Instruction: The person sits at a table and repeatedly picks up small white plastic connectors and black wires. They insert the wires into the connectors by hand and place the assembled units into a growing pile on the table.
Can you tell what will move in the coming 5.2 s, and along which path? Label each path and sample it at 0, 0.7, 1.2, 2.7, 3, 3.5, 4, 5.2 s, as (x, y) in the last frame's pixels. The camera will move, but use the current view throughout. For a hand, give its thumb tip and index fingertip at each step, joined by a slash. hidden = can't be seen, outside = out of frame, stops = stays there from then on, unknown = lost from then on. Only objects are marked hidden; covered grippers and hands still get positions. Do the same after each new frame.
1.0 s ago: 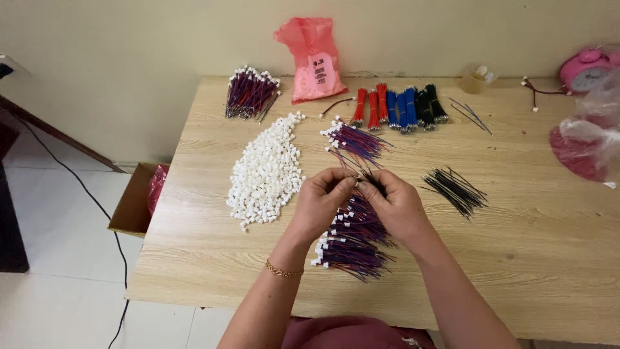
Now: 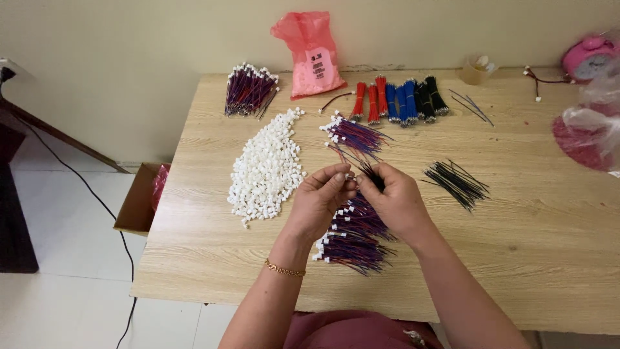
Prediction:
small bunch of black wires: (374, 177) (368, 173) (394, 149) (381, 171) (376, 174) (376, 174) (369, 177) (375, 170)
white connector with red and blue wires: hidden hidden (337, 153) (359, 172) (356, 174) (358, 174) (354, 182) hidden
left hand: (341, 176)/(347, 168) (350, 178)/(353, 174) (332, 145)/(326, 138) (346, 167)/(351, 162) (345, 168)/(351, 161) (346, 170)/(352, 163) (349, 179)/(351, 175) (354, 164)/(357, 158)
right hand: (359, 180)/(360, 180) (357, 168)/(362, 175) (389, 149)/(383, 158) (367, 169)/(368, 173) (361, 176)/(364, 181) (363, 176)/(369, 179) (366, 180)/(371, 185) (364, 170)/(363, 170)

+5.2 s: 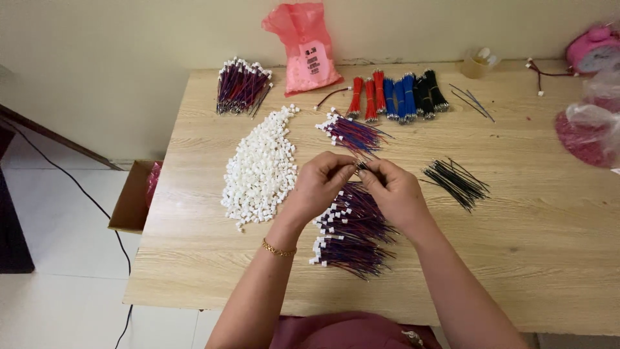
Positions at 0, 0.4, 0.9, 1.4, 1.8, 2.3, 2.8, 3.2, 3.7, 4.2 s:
small bunch of black wires: (374, 174) (373, 183) (375, 180) (373, 180) (372, 177) (404, 152) (394, 155) (384, 165) (387, 163) (388, 176)
white connector with red and blue wires: (357, 168) (354, 178) (353, 182) (354, 182) (355, 183) (357, 182) hidden hidden hidden hidden
white connector with red and blue wires: hidden hidden hidden hidden hidden hidden (352, 149) (350, 155) (353, 141) (371, 168)
left hand: (352, 167)/(355, 160) (349, 177)/(350, 172) (340, 176)/(349, 171) (343, 178)/(351, 173) (347, 178)/(353, 174) (342, 172)/(343, 168) (346, 145)/(343, 135) (340, 148)/(335, 144) (340, 122)/(339, 117) (364, 173)/(365, 167)
right hand: (362, 174)/(362, 173) (358, 183)/(359, 180) (358, 185)/(359, 183) (358, 182)/(363, 180) (360, 181)/(361, 183) (396, 154)/(387, 159) (391, 157)/(388, 168) (373, 164)/(372, 169) (377, 160)/(373, 161) (374, 173)/(370, 174)

